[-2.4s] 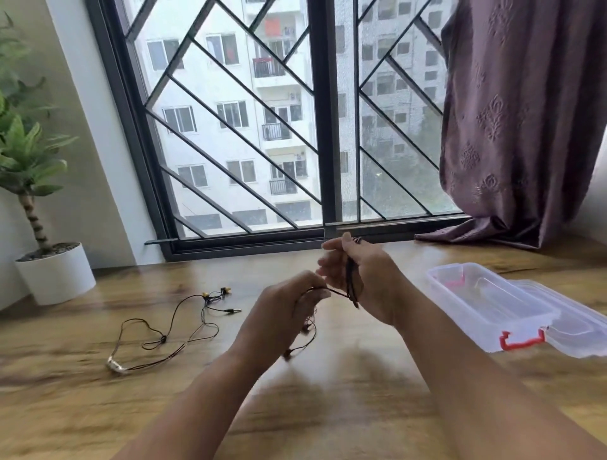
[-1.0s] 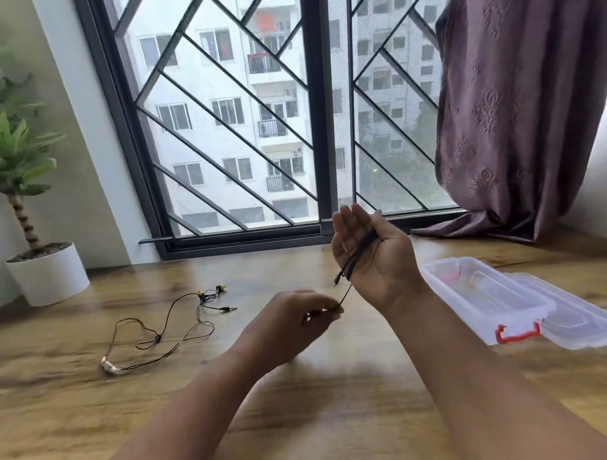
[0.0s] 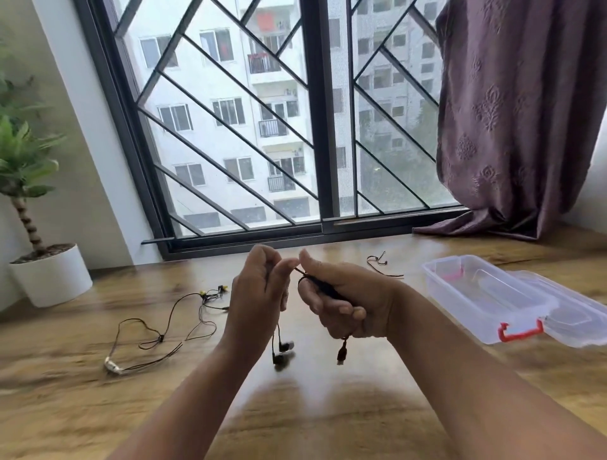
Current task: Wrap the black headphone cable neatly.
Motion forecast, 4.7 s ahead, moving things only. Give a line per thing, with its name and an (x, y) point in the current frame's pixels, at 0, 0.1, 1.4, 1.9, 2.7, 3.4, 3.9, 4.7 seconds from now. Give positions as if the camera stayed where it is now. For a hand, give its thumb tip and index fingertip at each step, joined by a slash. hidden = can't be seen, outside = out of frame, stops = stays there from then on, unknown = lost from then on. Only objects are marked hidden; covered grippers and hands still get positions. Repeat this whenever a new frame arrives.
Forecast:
black headphone cable: (318, 286) (323, 278) (327, 276) (322, 277) (333, 272) (333, 260) (329, 260) (301, 269)
left hand: (296, 254)/(282, 270) (297, 256)/(284, 271) (318, 295)/(319, 286) (319, 290)/(308, 267) (329, 289)/(311, 288) (328, 290)/(325, 310) (325, 290)/(325, 309) (291, 279)/(293, 287)
right hand: (301, 249)/(314, 305) (303, 246)/(314, 290) (323, 234)/(297, 245) (289, 254)/(286, 257) (311, 257)/(314, 244) (312, 261)/(315, 240) (307, 245)/(308, 243) (315, 244)/(300, 266)

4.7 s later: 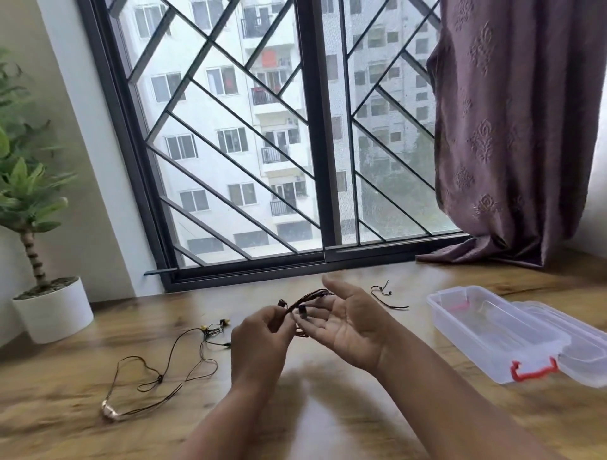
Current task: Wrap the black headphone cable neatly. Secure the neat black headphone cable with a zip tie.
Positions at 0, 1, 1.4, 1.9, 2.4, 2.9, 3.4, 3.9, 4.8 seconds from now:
black headphone cable: (303, 304) (314, 331) (310, 331) (305, 329) (300, 326) (297, 330) (296, 326) (293, 328) (300, 332)
black zip tie: (383, 303) (370, 296) (367, 295) (338, 308) (318, 290) (315, 300) (304, 306) (291, 309) (308, 313)
left hand: (294, 314)/(296, 323) (300, 317)/(305, 314) (294, 316)/(299, 314) (292, 314)/(296, 315) (288, 310)/(293, 309) (290, 311)/(295, 308) (291, 311)/(294, 305) (288, 311)/(270, 299) (294, 312)/(293, 309)
right hand: (318, 278)/(303, 301) (353, 308)/(362, 301) (357, 316)/(369, 311) (352, 316)/(339, 307) (309, 301)/(310, 299) (301, 316)/(303, 315) (297, 320)/(299, 320) (293, 318)/(297, 317) (312, 293)/(312, 296)

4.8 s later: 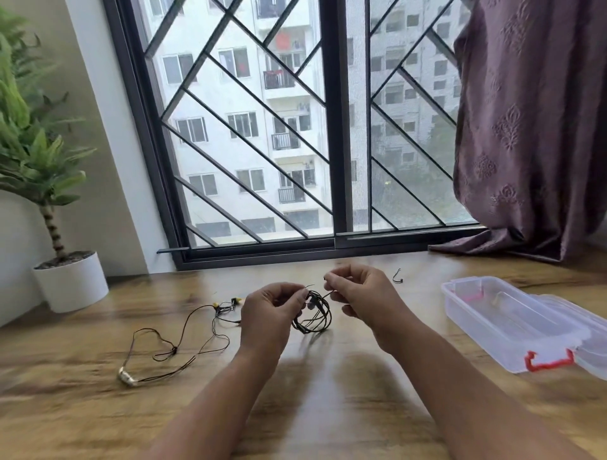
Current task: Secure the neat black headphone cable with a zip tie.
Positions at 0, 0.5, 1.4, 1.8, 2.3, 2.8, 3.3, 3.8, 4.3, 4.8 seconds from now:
black headphone cable: (312, 312) (313, 313) (315, 317) (316, 317) (315, 324) stops
black zip tie: (321, 295) (316, 289) (315, 288) (318, 287) (315, 285) stops
left hand: (306, 293)/(306, 289) (308, 293)/(307, 295) (314, 291)/(309, 301) (313, 292)/(311, 301) (315, 291)/(313, 304) (313, 286)/(310, 301) (312, 287)/(305, 304) (313, 291)/(308, 306) stops
right hand: (326, 275)/(325, 278) (319, 287)/(322, 285) (310, 286)/(313, 283) (312, 283)/(318, 282) (308, 286)/(313, 284) (308, 286)/(307, 283) stops

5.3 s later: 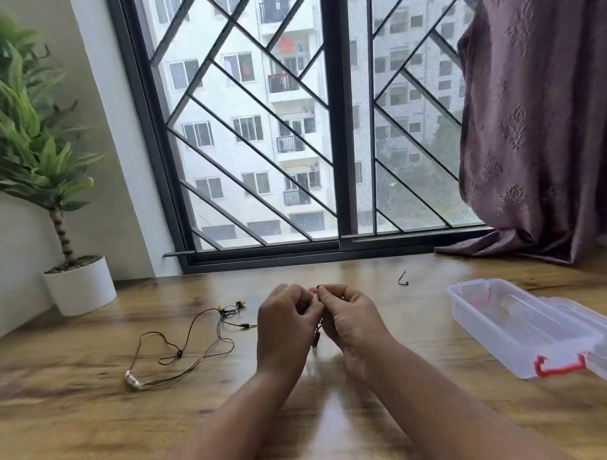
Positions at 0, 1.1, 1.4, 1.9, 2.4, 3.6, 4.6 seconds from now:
black zip tie: (318, 289) (317, 289) (319, 289) (315, 290) (318, 288) (324, 285) (329, 284)
left hand: (317, 301)/(315, 311) (317, 299)/(313, 309) (319, 300)/(313, 313) (316, 300)/(313, 311) (321, 294)/(317, 303) (322, 300)/(324, 303) (320, 294)/(323, 295)
right hand: (315, 291)/(313, 292) (317, 289)/(316, 290) (316, 290)/(318, 289) (317, 293)/(315, 292) (323, 286)/(317, 285) (332, 274)/(330, 272) (337, 270)/(341, 275)

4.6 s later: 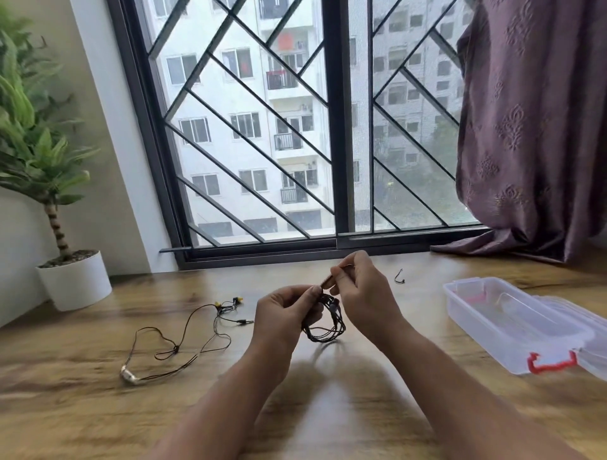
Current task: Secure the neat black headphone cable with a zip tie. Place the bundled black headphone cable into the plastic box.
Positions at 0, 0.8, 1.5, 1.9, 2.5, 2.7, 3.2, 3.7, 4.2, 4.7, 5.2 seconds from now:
black headphone cable: (323, 318) (324, 311) (309, 282) (330, 293) (470, 274) (483, 298) (484, 307) (504, 309) stops
black zip tie: (326, 281) (333, 266) hidden hidden hidden hidden hidden hidden hidden hidden hidden
gold headphone cable: (181, 346) (181, 346) (181, 346) (181, 346) (181, 346) (181, 346) (181, 346) (181, 346) (169, 336) (190, 336) (291, 329)
left hand: (317, 290)/(321, 292) (314, 290)/(318, 285) (318, 296)/(298, 277) (313, 293)/(302, 281) (455, 271)/(448, 269) (473, 280)/(464, 277) (478, 293)/(460, 286) (349, 297)/(344, 274) (235, 308)/(215, 308) (244, 323)/(251, 325) (296, 308)/(302, 312)
right hand: (334, 267)/(338, 271) (347, 248)/(349, 255) (310, 285)/(318, 294) (345, 281)/(343, 279) (492, 256)/(499, 256) (509, 288)/(520, 281) (517, 283)/(516, 275) (353, 273)/(354, 259) (292, 332)/(288, 305) (296, 324)/(298, 304) (314, 316)/(320, 321)

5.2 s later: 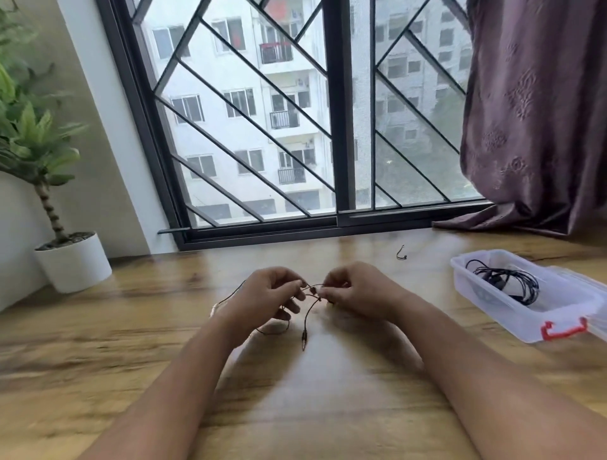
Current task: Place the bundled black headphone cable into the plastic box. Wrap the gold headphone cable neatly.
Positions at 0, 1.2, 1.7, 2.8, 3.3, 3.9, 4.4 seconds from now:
gold headphone cable: (294, 305) (303, 296) (320, 290) (316, 290) (302, 284) (350, 294) (344, 292)
left hand: (299, 285)/(305, 289) (293, 250)/(307, 260) (300, 297)/(303, 300) (282, 282)/(284, 280) (285, 257)/(285, 260) (307, 295)/(309, 292) (289, 267)/(295, 257)
right hand: (317, 293)/(323, 298) (322, 254)/(320, 265) (379, 231)/(377, 245) (361, 212)/(355, 222) (361, 239)/(362, 235) (362, 232)/(360, 242) (346, 239)/(340, 234)

